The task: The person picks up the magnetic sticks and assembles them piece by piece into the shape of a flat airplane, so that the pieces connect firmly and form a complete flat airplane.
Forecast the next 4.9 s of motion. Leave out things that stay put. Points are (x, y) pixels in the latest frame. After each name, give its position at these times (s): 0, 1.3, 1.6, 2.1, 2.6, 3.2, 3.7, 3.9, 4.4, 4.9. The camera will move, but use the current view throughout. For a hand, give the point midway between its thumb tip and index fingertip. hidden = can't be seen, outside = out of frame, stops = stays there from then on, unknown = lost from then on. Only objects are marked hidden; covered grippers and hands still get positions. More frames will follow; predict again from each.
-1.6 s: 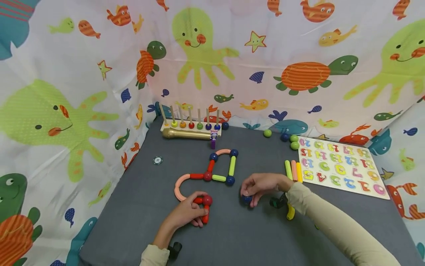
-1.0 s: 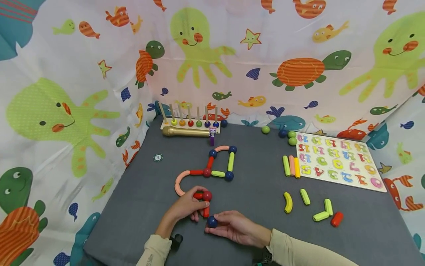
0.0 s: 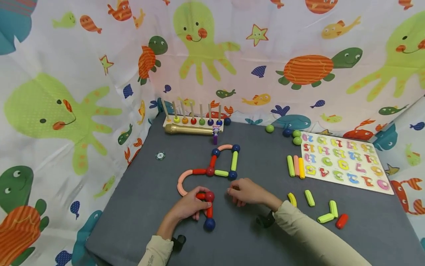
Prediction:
yellow curved magnetic stick: (293, 199) (293, 199) (293, 199) (294, 207) (247, 214) (223, 233) stops
left hand: (213, 198) (213, 196) (212, 195) (214, 215) stops
right hand: (231, 193) (247, 129) (263, 151) (284, 194) (252, 210) (227, 229) (232, 233) (231, 230) (237, 162) (232, 123)

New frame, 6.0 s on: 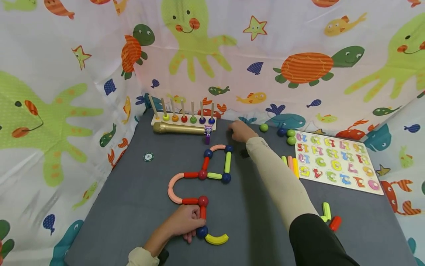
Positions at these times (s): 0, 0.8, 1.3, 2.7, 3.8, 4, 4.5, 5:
blue magnetic ball: (230, 131) (251, 172) (236, 207) (231, 237) stops
long lime green magnetic stick: (284, 160) (284, 160) (284, 160) (284, 160) (284, 160) (284, 164) (277, 164) (251, 186)
left hand: (205, 222) (216, 231) (224, 240) (226, 246) stops
right hand: (232, 133) (249, 173) (236, 204) (298, 198) (296, 175) (290, 170) (281, 173) (254, 191)

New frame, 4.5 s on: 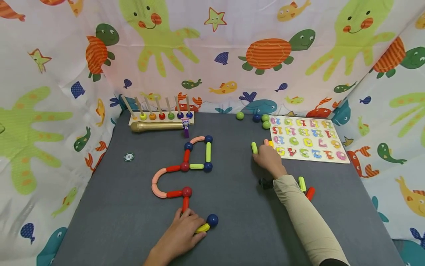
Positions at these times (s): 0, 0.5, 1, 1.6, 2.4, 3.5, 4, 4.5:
long lime green magnetic stick: (255, 150) (231, 173) (214, 199) (213, 202) (214, 204) stops
blue magnetic ball: (256, 118) (256, 118) (256, 118) (256, 118) (256, 118) (254, 120) (243, 135) (221, 170)
left hand: (208, 231) (209, 231) (208, 230) (208, 232) (218, 223) (223, 216) (222, 219) (222, 219)
right hand: (258, 157) (232, 177) (218, 202) (215, 206) (219, 204) (255, 122) (242, 136) (221, 165)

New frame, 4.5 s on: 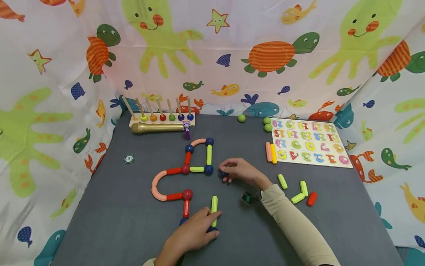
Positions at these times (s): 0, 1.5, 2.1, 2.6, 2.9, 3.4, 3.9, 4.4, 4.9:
blue magnetic ball: (222, 174) (215, 192) (215, 192) (215, 192) (215, 192) (213, 192) stops
short lime green magnetic stick: (282, 181) (282, 181) (282, 178) (243, 175) (212, 180) (198, 192) (197, 194) stops
left hand: (223, 224) (223, 222) (223, 225) (223, 225) (222, 226) (221, 225) (220, 224) (219, 223) (191, 196)
right hand: (222, 168) (231, 179) (283, 179) (243, 177) (212, 181) (198, 193) (199, 194) (213, 188) (212, 192)

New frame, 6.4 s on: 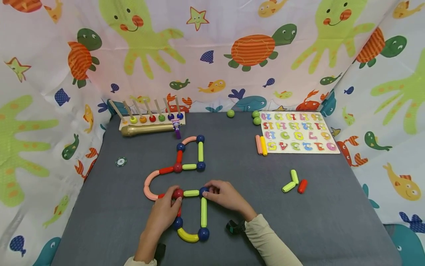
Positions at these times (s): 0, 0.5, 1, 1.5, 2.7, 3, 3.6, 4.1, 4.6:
long pink magnetic stick: (258, 144) (258, 144) (258, 144) (258, 144) (258, 144) (259, 149) (241, 133) (217, 157) (212, 165)
right hand: (205, 191) (214, 185) (258, 171) (267, 148) (255, 127) (258, 140) (242, 135) (217, 159) (208, 167)

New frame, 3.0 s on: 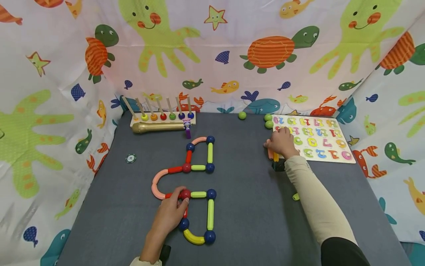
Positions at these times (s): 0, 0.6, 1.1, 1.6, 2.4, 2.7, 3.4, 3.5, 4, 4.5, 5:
long pink magnetic stick: (270, 153) (253, 136) (227, 159) (222, 168) (226, 168) stops
long orange-yellow magnetic stick: (276, 156) (276, 156) (276, 156) (276, 156) (276, 156) (275, 151) (274, 165) (266, 169) (238, 195) (228, 193) (228, 193)
right hand: (270, 144) (253, 138) (227, 161) (218, 169) (254, 150) (277, 153) (272, 164) (267, 169) (243, 193) (231, 191) (241, 187)

